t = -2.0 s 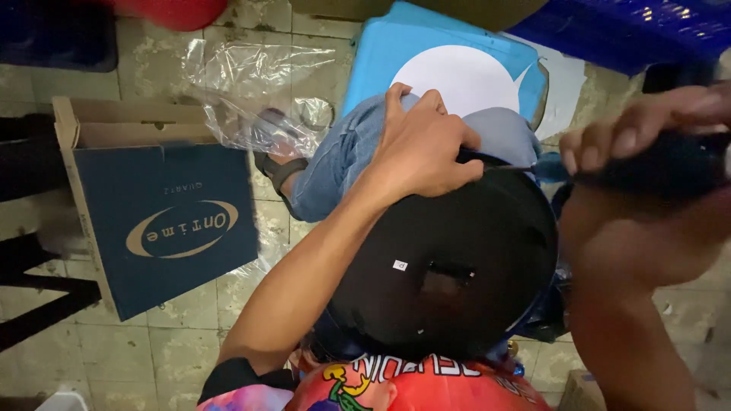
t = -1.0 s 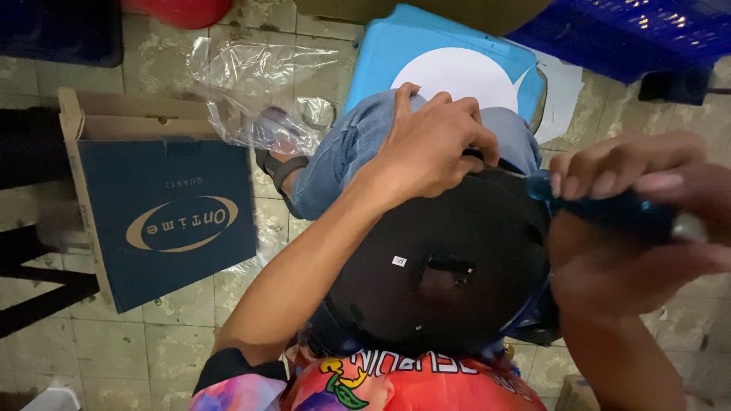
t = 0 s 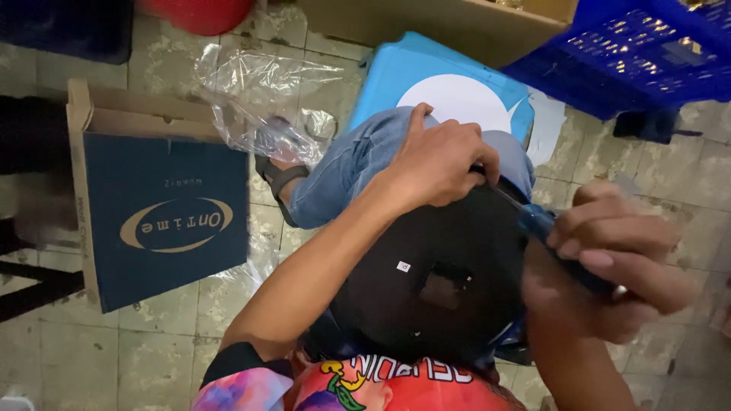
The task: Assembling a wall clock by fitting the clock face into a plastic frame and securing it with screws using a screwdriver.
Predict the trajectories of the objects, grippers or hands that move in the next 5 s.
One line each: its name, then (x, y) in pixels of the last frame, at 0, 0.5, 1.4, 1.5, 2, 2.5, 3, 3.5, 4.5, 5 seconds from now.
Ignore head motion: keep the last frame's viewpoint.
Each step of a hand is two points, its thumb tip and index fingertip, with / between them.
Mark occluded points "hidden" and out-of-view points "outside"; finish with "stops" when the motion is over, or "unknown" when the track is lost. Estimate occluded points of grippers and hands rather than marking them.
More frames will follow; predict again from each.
blue-handled screwdriver: (554, 236) (538, 214) (493, 226) (491, 229) (562, 217) (558, 224) (548, 225) (561, 217) (587, 214) (579, 209)
left hand: (475, 177)/(483, 187) (473, 178)/(481, 176) (472, 184)/(485, 175) (467, 182)/(481, 175) (472, 178)/(486, 184) (473, 183)/(488, 181) (474, 180)/(482, 179) (469, 173)/(463, 171) stops
right hand: (655, 310)/(610, 271) (533, 248)/(510, 240) (462, 252)/(448, 251) (478, 266)/(445, 258) (547, 237)/(585, 231) (549, 247)/(578, 248) (552, 265)/(543, 236) (563, 238)/(579, 226) (596, 232)/(606, 198) (559, 217)/(612, 201)

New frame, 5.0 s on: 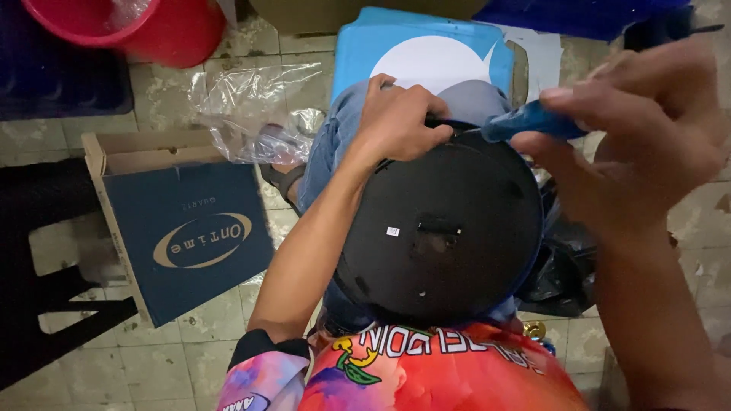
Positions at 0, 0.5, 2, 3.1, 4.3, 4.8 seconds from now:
blue-handled screwdriver: (528, 122) (515, 116) (518, 130) (509, 125) (497, 138) (625, 132)
right hand: (511, 136)/(557, 104) (519, 131)/(524, 83) (516, 138)/(512, 103) (534, 133)/(505, 82) (491, 147)/(493, 113) (624, 142)/(690, 100)

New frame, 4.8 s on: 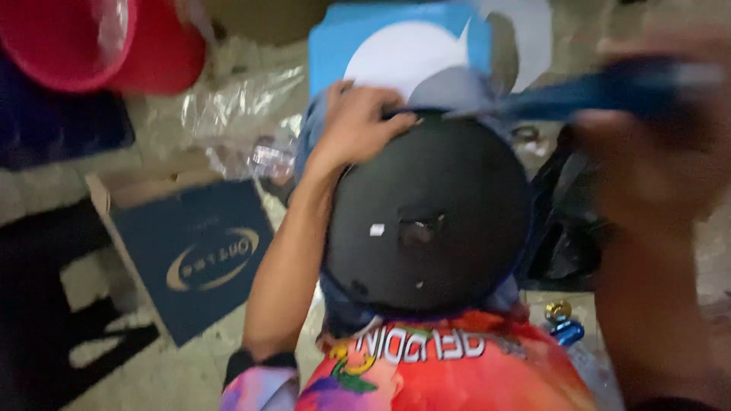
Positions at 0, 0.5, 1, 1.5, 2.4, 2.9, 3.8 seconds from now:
round black wall clock with blue rim: (427, 215) (389, 248) (372, 255) (430, 184) (411, 256) (436, 180) hidden
blue-handled screwdriver: (577, 97) (575, 120) (507, 66) (538, 70) outside outside (450, 15)
left hand: (410, 120)/(399, 122) (295, 218)/(296, 207) (262, 240)/(267, 239) (304, 152)/(287, 133) (416, 204)/(415, 189) (451, 169)/(449, 162) (417, 103)/(427, 107)
right hand: (579, 108)/(633, 54) (577, 97)/(568, 111) (503, 74)/(502, 68) (528, 69)/(538, 79) outside outside (431, 42)/(421, 45)

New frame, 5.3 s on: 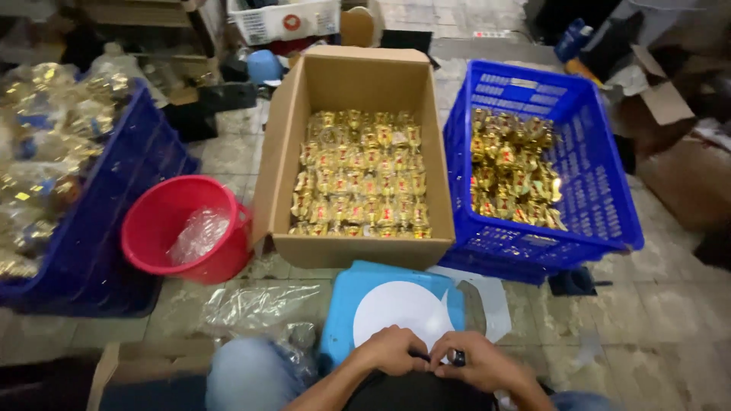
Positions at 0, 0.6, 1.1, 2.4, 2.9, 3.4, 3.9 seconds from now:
round black wall clock with blue rim: (420, 395) (421, 391) (416, 395) (419, 384) outside outside outside
blue-handled screwdriver: (456, 358) (453, 359) (453, 358) (454, 352) (473, 334) (477, 348) (471, 358)
right hand: (441, 376)/(438, 371) (440, 375)/(435, 371) (437, 374)/(432, 369) (439, 366)/(435, 362) (454, 352)/(448, 343) (457, 365)/(455, 358) (454, 370)/(450, 365)

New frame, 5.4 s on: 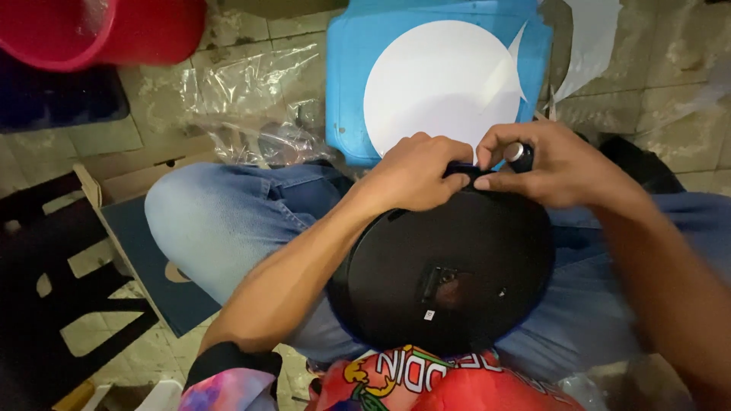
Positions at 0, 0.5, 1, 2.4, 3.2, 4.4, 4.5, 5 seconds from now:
round black wall clock with blue rim: (442, 260) (438, 267) (436, 267) (431, 267) (429, 253) (435, 279) (435, 272) (432, 260)
blue-handled screwdriver: (520, 156) (579, 193) (539, 194) (486, 209) (509, 184) (538, 195) (532, 190) (547, 192)
left hand: (457, 180)/(463, 175) (463, 179)/(462, 177) (464, 177)/(462, 171) (461, 173)/(459, 176) (451, 160)/(451, 155) (455, 176)/(450, 169) (451, 170)/(451, 163) (452, 164)/(456, 158)
right hand: (483, 189)/(483, 173) (705, 219)/(694, 239) (654, 176)/(636, 214) (556, 248)/(533, 206) (503, 205)/(527, 183) (562, 190)/(601, 180) (589, 204)/(597, 163) (585, 236)/(586, 180)

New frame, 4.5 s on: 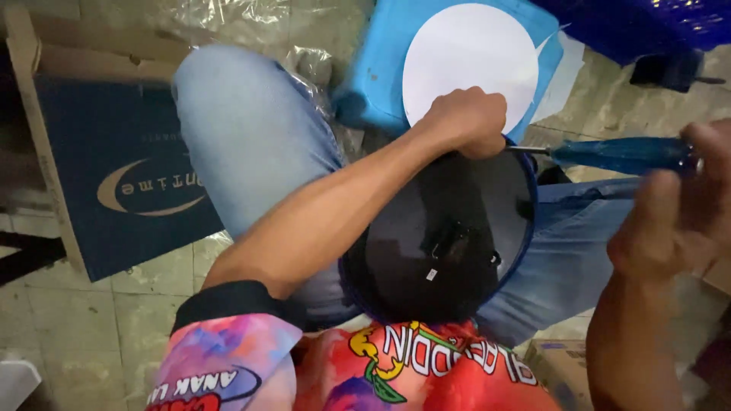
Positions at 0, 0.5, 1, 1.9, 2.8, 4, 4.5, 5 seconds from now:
round black wall clock with blue rim: (439, 234) (444, 220) (447, 223) (454, 227) (450, 229) (450, 226) (445, 229) (458, 239)
blue-handled screwdriver: (605, 154) (638, 152) (632, 149) (629, 145) (624, 153) (624, 153) (610, 160) outside
left hand: (482, 138)/(478, 132) (489, 131)/(487, 128) (484, 136)/(482, 132) (485, 140)/(482, 136) (483, 139)/(482, 133) (482, 139)/(477, 138) (479, 139)/(474, 139) (478, 185)/(465, 153)
right hand: (655, 173)/(687, 134) (658, 196)/(681, 145) (643, 176)/(663, 123) (624, 164)/(625, 142) (605, 178)/(627, 150) (620, 175)/(639, 139) (598, 172)/(631, 147) outside

